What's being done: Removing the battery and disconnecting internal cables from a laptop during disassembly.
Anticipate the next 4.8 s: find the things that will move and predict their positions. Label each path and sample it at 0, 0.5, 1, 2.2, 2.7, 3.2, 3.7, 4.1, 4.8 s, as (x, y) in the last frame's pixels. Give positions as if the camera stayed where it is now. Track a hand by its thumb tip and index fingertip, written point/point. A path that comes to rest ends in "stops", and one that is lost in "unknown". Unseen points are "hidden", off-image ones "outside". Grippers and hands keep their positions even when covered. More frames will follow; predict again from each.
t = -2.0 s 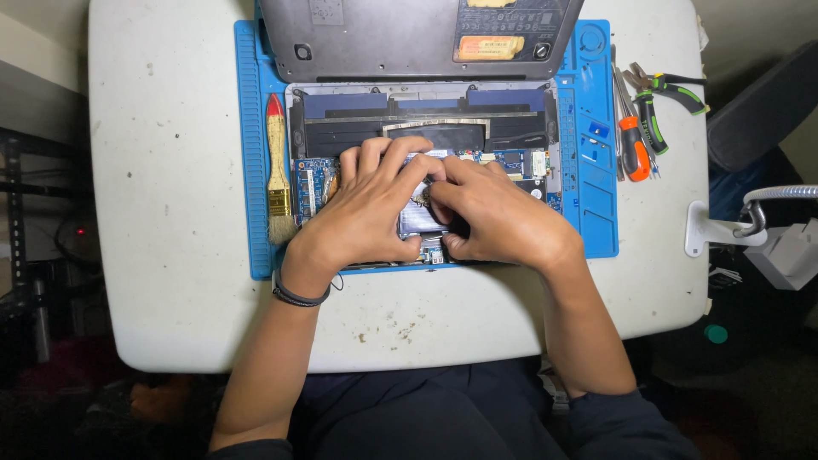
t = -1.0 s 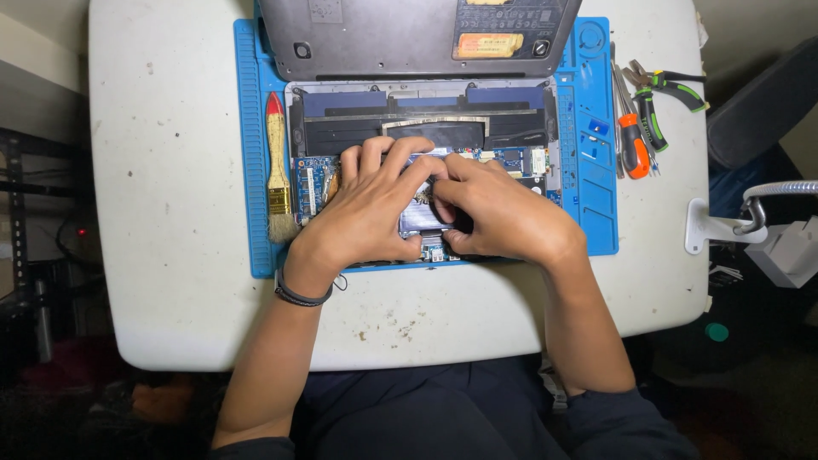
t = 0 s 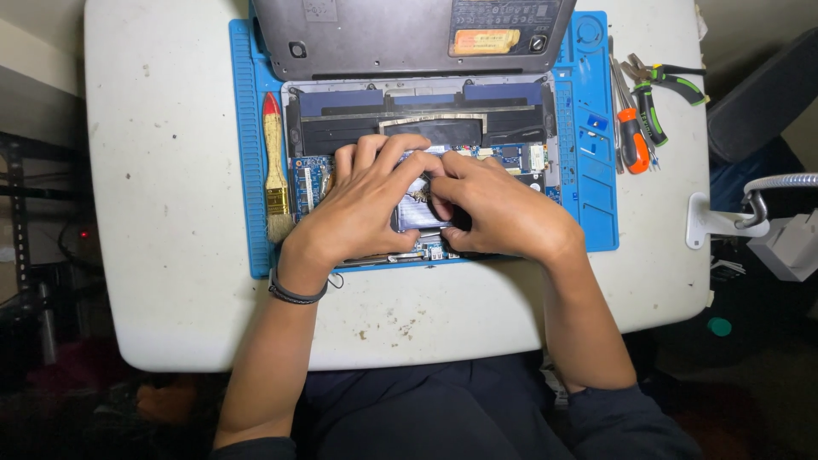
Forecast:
black precision screwdriver with blue cap: (422, 197) (422, 197) (422, 197) (422, 197) (422, 197) (422, 197) (422, 197) (422, 197) (461, 161)
left hand: (408, 241)/(435, 176) (409, 242)/(438, 182) (363, 162)/(370, 124) (355, 149)/(336, 126) (358, 149)/(344, 110) (361, 151)/(337, 124) (364, 153)/(358, 101) (360, 151)/(346, 118) (365, 162)/(350, 104)
right hand: (451, 232)/(445, 222) (449, 232)/(445, 222) (487, 132)/(489, 115) (556, 108)/(564, 81) (536, 106)/(541, 93) (537, 98)/(541, 94) (489, 130)/(483, 111) (456, 202)/(481, 144) (483, 159)/(481, 168)

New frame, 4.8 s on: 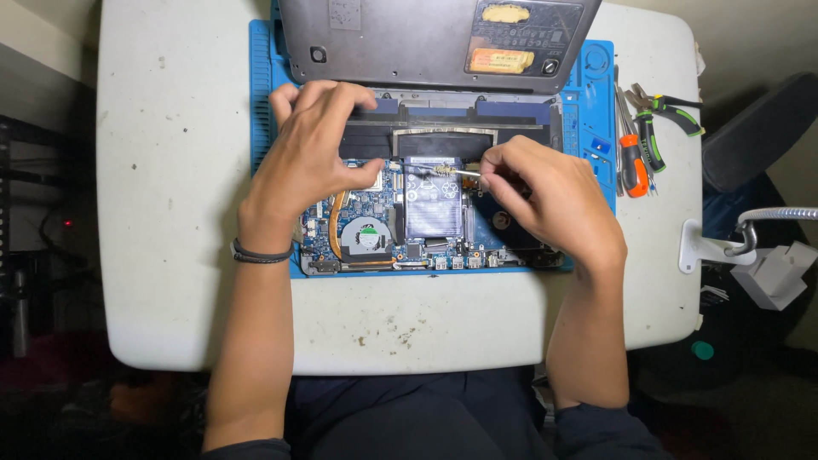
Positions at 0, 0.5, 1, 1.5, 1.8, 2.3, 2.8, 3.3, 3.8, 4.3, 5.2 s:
black precision screwdriver with blue cap: (474, 175) (507, 148) (584, 136) (576, 140) (575, 142) (566, 126) (544, 119) (566, 109) (566, 114) (568, 107) (593, 122)
left hand: (377, 170)/(368, 112) (441, 164)/(430, 174) (431, 167)/(450, 139) (427, 167)/(445, 145) (425, 167)/(440, 147) (424, 168)/(441, 147) (487, 157)/(511, 128) (549, 129)/(539, 122) (547, 138)/(562, 110) (561, 122)/(528, 127) (449, 161)/(461, 137)
right hand: (495, 175)/(493, 183) (517, 140)/(526, 141) (638, 116)/(639, 114) (617, 125)/(617, 119) (617, 127)/(617, 121) (602, 106)/(602, 93) (566, 97)/(552, 83) (581, 101)/(563, 92) (589, 95)/(579, 56) (565, 97)/(571, 77) (637, 94)/(663, 85)

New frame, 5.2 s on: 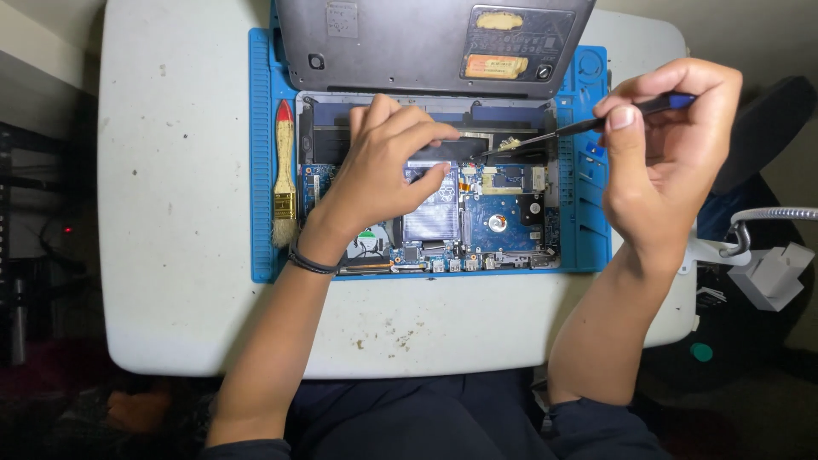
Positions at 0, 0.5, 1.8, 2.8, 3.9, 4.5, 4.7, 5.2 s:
black and blue laptop battery: (441, 124) (441, 124) (441, 124) (433, 129) (436, 129) (415, 131) (409, 131) (366, 135)
black precision screwdriver with blue cap: (584, 126) (579, 124) (462, 201) (451, 199) stops
left hand: (446, 165)/(457, 141) (438, 151)/(437, 155) (369, 163)/(380, 140) (385, 165)/(371, 125) (383, 167)/(364, 123) (382, 168)/(369, 133) (394, 168)/(389, 120) (365, 155)/(341, 116)
right hand: (625, 99)/(651, 90) (630, 95)/(660, 87) (492, 205)/(495, 196) (536, 139)/(545, 140) (534, 126)/(542, 127) (439, 165)/(440, 112) (424, 154)/(444, 113) (396, 121)/(394, 104)

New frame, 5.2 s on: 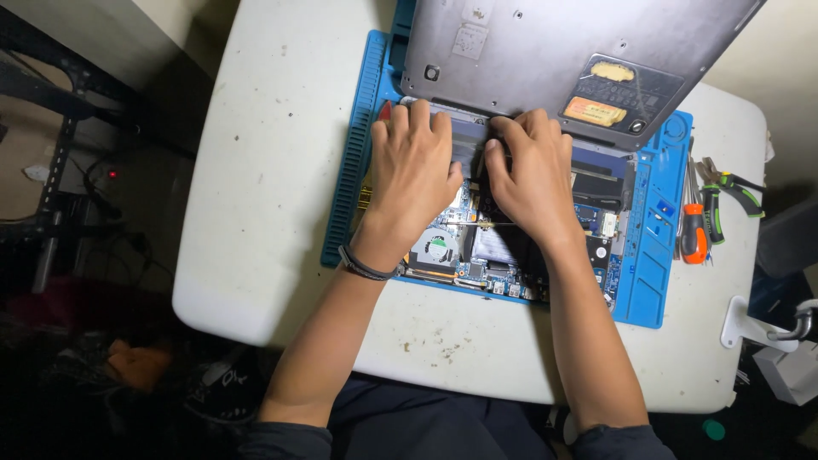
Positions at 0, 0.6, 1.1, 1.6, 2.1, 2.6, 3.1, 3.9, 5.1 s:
black and blue laptop battery: (476, 151) (474, 151) (472, 150) (477, 151) (520, 155) (527, 156) (529, 157) (532, 158) (537, 157)
silver flat internal cable: (512, 161) (512, 161) (512, 161) (512, 161) (514, 168) (532, 166) (532, 166) (531, 168) (515, 203)
left hand: (451, 167)/(440, 127) (466, 182)/(450, 126) (462, 181)/(448, 123) (461, 183)/(456, 113) (463, 182)/(456, 118) (467, 178)/(460, 116) (466, 179)/(461, 114) (466, 173)/(464, 117) (471, 177)/(468, 117)
right hand: (493, 142)/(493, 127) (493, 138)/(488, 128) (489, 130)/(493, 128) (489, 127)/(493, 129) (561, 151)/(550, 145) (643, 185)/(637, 175) (623, 178)/(628, 170) (581, 173)/(574, 187) (543, 199)/(547, 144)

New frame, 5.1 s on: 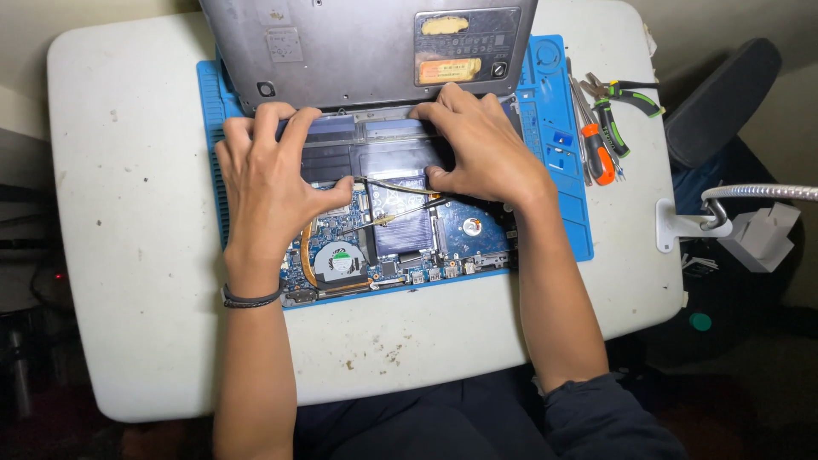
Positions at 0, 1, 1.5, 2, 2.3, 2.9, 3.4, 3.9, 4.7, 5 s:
black and blue laptop battery: (394, 141) (407, 140) (406, 139) (404, 140) (402, 141) (392, 139) (443, 144) stops
silver flat internal cable: (403, 189) (407, 154) (407, 154) (407, 154) (407, 154) (405, 148) (442, 145) (447, 145) (445, 147) (428, 146)
left hand: (349, 178)/(315, 121) (347, 174)/(323, 118) (348, 175)/(323, 117) (348, 176)/(322, 119) (349, 175)/(323, 117) (361, 189)/(343, 126) (422, 178)/(435, 142) (429, 168)/(442, 144) (425, 172)/(439, 151) (417, 154)/(432, 140)
right hand: (431, 175)/(415, 118) (543, 124)/(521, 124) (515, 125)/(511, 120) (508, 121)/(512, 117) (504, 120)/(510, 113) (448, 173)/(460, 163) (448, 169)/(464, 167) (453, 164)/(471, 170) (448, 169)/(470, 171) (445, 171)/(466, 170)

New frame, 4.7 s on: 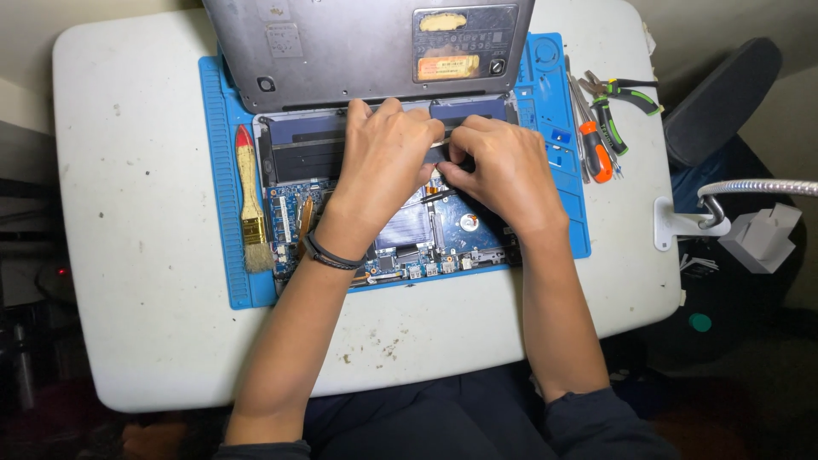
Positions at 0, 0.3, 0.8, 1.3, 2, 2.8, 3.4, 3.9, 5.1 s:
black and blue laptop battery: (441, 134) (441, 134) (370, 140) (368, 140) (366, 142) (377, 135) (372, 136) (363, 136) (362, 68)
silver flat internal cable: (441, 142) (424, 140) (399, 139) (400, 138) (396, 138) (401, 141) (401, 141) hidden hidden
left hand: (422, 167)/(436, 146) (413, 148)/(428, 134) (357, 143)/(378, 134) (363, 180)/(381, 133) (355, 175)/(379, 139) (333, 184)/(347, 124) (329, 183)/(328, 140) (313, 164)/(310, 141) (361, 116)/(341, 84)
right hand: (444, 164)/(466, 166) (441, 166)/(461, 164) (433, 165)/(451, 153) (439, 165)/(447, 151) (431, 158)/(437, 157) (499, 133)/(513, 118) (493, 122)/(509, 115) (514, 97)/(510, 94) (570, 61)/(568, 65)

